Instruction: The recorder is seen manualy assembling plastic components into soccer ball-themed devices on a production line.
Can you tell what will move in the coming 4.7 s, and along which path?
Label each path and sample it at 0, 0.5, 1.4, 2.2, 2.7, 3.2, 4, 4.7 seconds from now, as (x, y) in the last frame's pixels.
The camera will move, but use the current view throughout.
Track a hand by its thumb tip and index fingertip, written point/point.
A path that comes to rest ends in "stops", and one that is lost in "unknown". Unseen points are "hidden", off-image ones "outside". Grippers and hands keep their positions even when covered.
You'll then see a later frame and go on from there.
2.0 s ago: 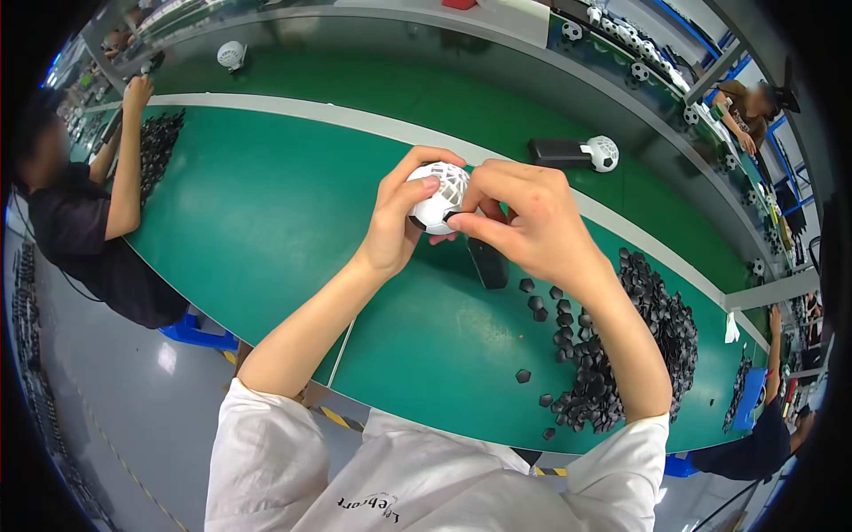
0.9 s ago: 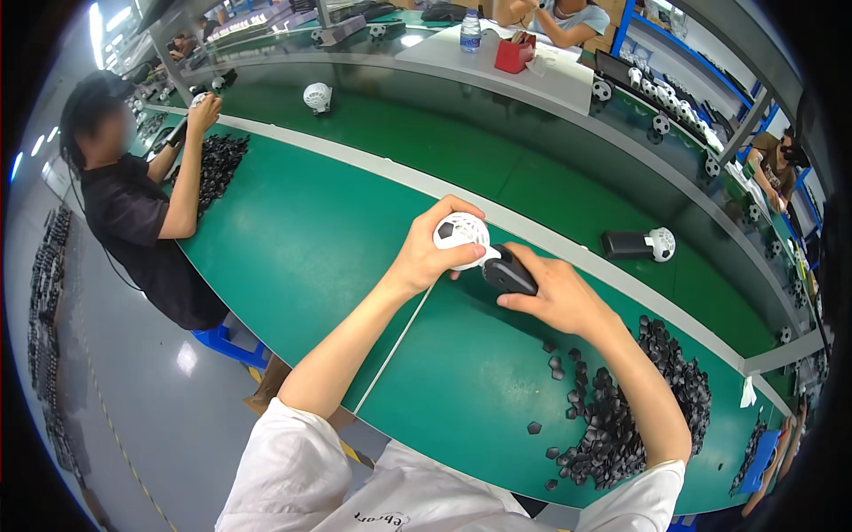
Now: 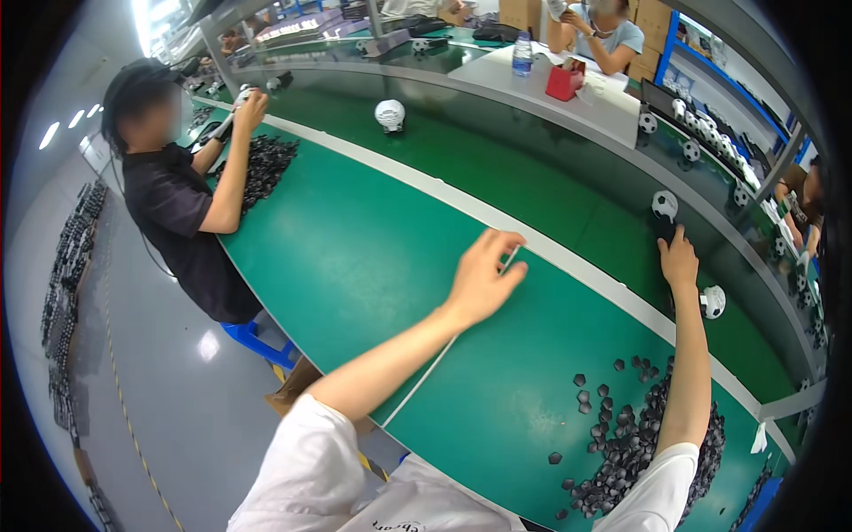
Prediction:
soccer ball fan with black handle: (664, 217) (704, 307) stops
soccer ball fan with black handle: (389, 116) (378, 114) (535, 310) (539, 325) (519, 287) (560, 357) (572, 371) (610, 324)
black pentagon piece: hidden hidden hidden (599, 379) (600, 361) (589, 350) (579, 356) hidden
left hand: (524, 265)/(524, 241) (395, 126)/(372, 95) (494, 333)/(509, 299) (515, 333)/(515, 269) (526, 316)/(518, 235) (593, 314)/(593, 320) (597, 331)/(590, 343) (635, 307)/(635, 305)
right hand: (664, 244)/(680, 227) (602, 428)/(615, 404) (605, 406)/(616, 405) (603, 396)/(613, 394) (607, 362)/(618, 362) (602, 352)/(604, 348) (581, 357)/(605, 343) (628, 280)/(628, 306)

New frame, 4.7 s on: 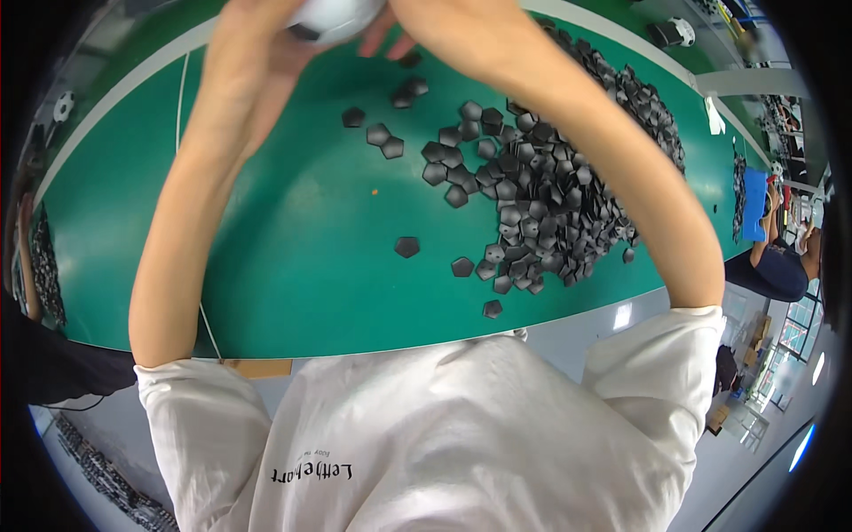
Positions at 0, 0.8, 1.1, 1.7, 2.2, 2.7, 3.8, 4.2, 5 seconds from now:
soccer ball fan with black handle: (330, 16) (219, 94) (193, 103) (165, 142) (228, 140) (242, 147) (130, 174) (174, 137) (142, 107)
black pentagon piece: hidden hidden (472, 202) (260, 165) (243, 158) hidden hidden hidden hidden
black pentagon piece: hidden hidden hidden hidden hidden (477, 267) (232, 159) (193, 158) hidden
left hand: outside (208, 82)/(189, 24) (213, 102)/(228, 28) (215, 107)/(248, 60) (182, 116)/(223, 57) (207, 155)/(255, 62) (191, 145)/(237, 57) (158, 138)/(226, 80) (92, 114)/(127, 61)
right hand: outside (520, 246)/(511, 233) (491, 215)/(499, 204) (273, 174)/(277, 148) (258, 172)/(300, 142) (500, 278)/(514, 276) (247, 166)/(248, 141) (204, 156)/(238, 115) (414, 196)/(434, 178)

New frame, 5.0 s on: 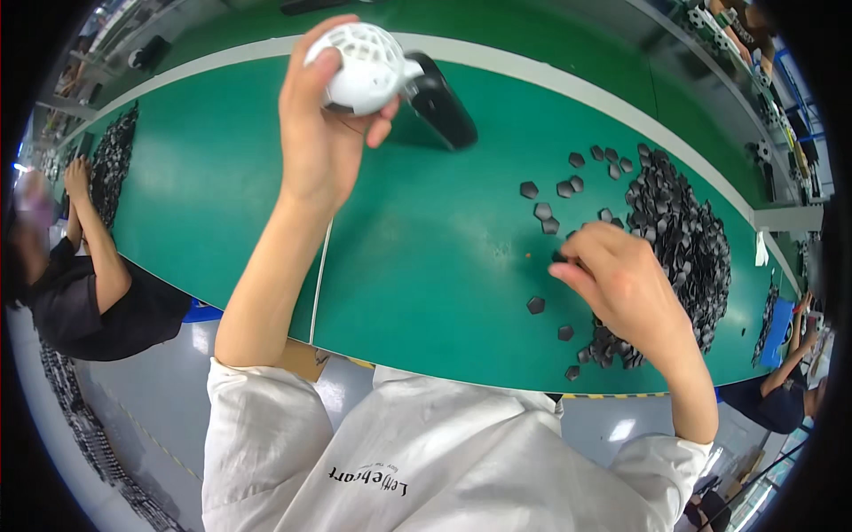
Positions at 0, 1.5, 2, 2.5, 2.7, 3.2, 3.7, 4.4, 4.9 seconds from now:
soccer ball fan with black handle: (383, 80) (362, 101) (373, 103) (378, 81) (509, 1) (691, 64) (766, 180) stops
pile of black pentagon pieces: (662, 246) (662, 246) (662, 246) (662, 246) (662, 246) (662, 246) (684, 276) (704, 300) (719, 297)
black pentagon piece: (559, 258) (430, 145) (405, 137) hidden hidden hidden hidden hidden hidden
left hand: (321, 45)/(358, 23) (390, 91)/(414, 45) (376, 87)/(404, 46) (411, 96)/(392, 39) (410, 108)/(390, 41) (407, 107)/(415, 86) (532, 371)/(587, 340) (656, 346)/(693, 309) (604, 220)/(630, 163)
right hand: (563, 268)/(583, 260) (446, 150)/(456, 126) (424, 141)/(455, 89) (450, 151)/(444, 79) (535, 66)/(530, 6) (669, 96)/(684, 76) (696, 329)/(733, 312) (704, 312)/(735, 288) (602, 340)/(615, 301)

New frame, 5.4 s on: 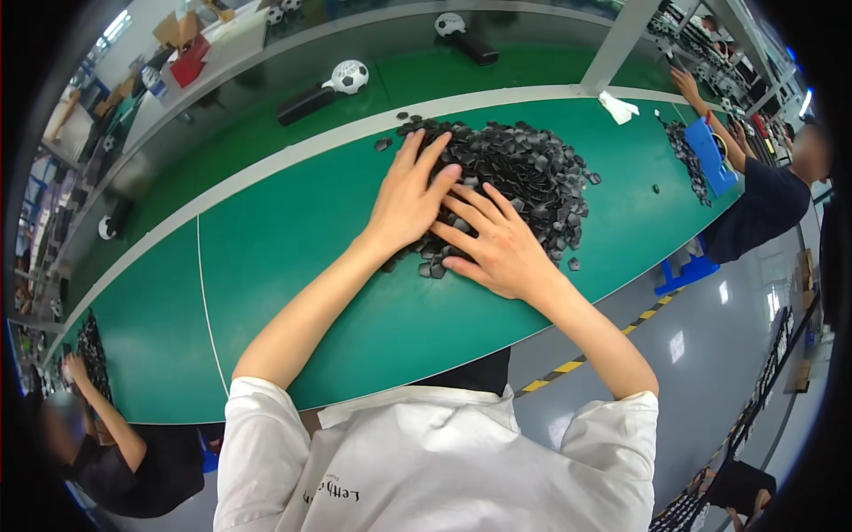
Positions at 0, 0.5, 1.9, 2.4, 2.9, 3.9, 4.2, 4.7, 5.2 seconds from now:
pile of black pentagon pieces: (503, 189) (481, 174) (506, 178) stops
left hand: (452, 169)/(444, 135) (384, 128)/(392, 107) (396, 146)/(410, 128) (398, 145)/(409, 119) (404, 151)/(415, 134) (376, 133)/(376, 129) (377, 133)/(378, 130) (379, 141)/(382, 136) (412, 165)/(411, 158)
right hand: (447, 263)/(438, 227) (381, 275)/(369, 267) (386, 238)/(396, 235) (380, 238)/(396, 186) (395, 229)/(410, 211) (389, 232)/(392, 223) (387, 224)/(391, 222) (394, 235)/(392, 224) (421, 260)/(406, 244)

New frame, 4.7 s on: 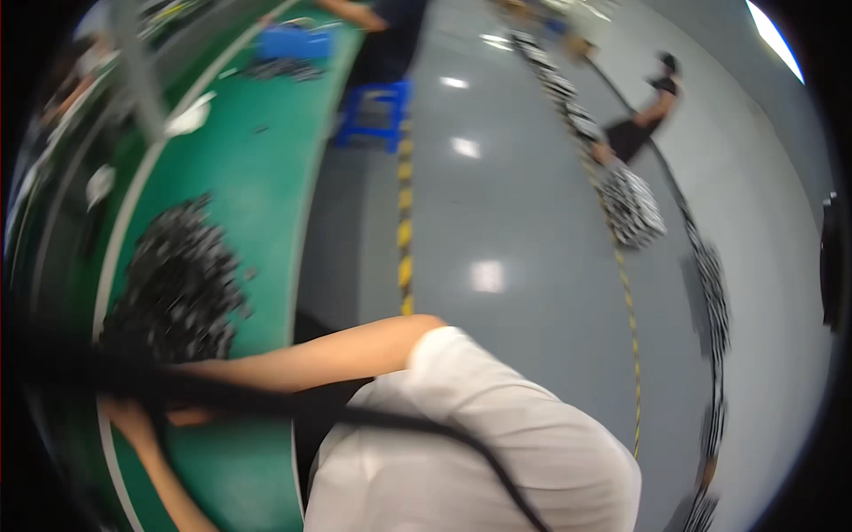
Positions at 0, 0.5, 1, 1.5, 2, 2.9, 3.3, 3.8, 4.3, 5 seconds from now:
soccer ball fan with black handle: hidden hidden hidden (96, 485) (102, 469) (128, 483) (146, 497) hidden (190, 517) (193, 510)
black pentagon piece: hidden hidden hidden hidden hidden (173, 404) (150, 444) (154, 502) (173, 481) (185, 490)
left hand: (121, 371)/(118, 364) (142, 364)/(136, 361) unknown
right hand: (191, 414)/(181, 411) (212, 408)/(195, 415) (212, 412)/(194, 416) (231, 431)/(220, 432) (203, 385)/(191, 389) (176, 397)/(165, 397) (151, 438)/(144, 438) (154, 498)/(147, 497) (169, 479)/(163, 470) (179, 486)/(158, 463)

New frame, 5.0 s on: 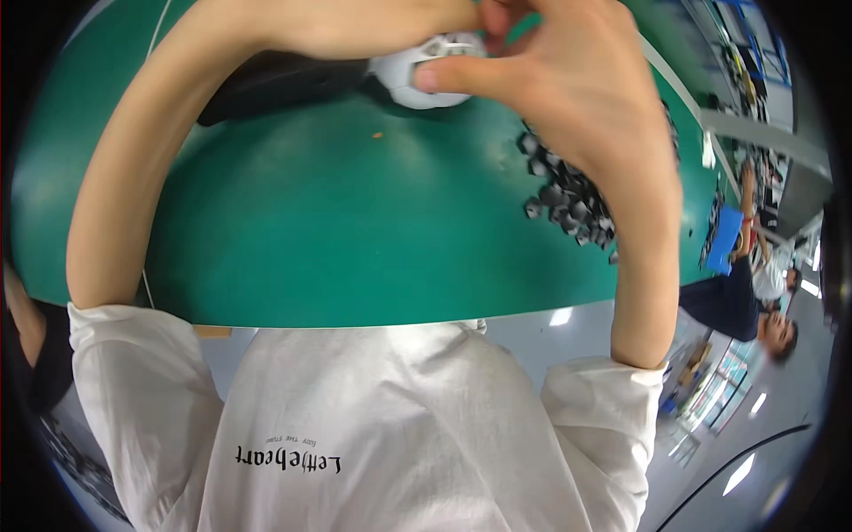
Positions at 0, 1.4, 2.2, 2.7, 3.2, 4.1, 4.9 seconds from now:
soccer ball fan with black handle: (366, 77) (423, 113) (433, 126) (444, 139) (457, 126) (469, 170) (461, 150)
black pentagon piece: hidden (520, 156) (473, 162) (469, 164) (465, 167) (444, 205) (426, 198)
black pentagon piece: hidden hidden hidden hidden (557, 202) (544, 227) (529, 210)
left hand: (433, 34)/(415, 45) (407, 161)/(497, 94) (448, 171)/(452, 95) (438, 178)/(458, 106) (457, 157)/(486, 82) (462, 207)/(529, 126) (465, 226)/(538, 115)
right hand: (441, 67)/(505, 43) (532, 165)/(542, 157) (488, 167)/(510, 143) (577, 197)/(586, 182) (572, 216)/(588, 224) (551, 236)/(557, 224) (508, 214)/(540, 186)

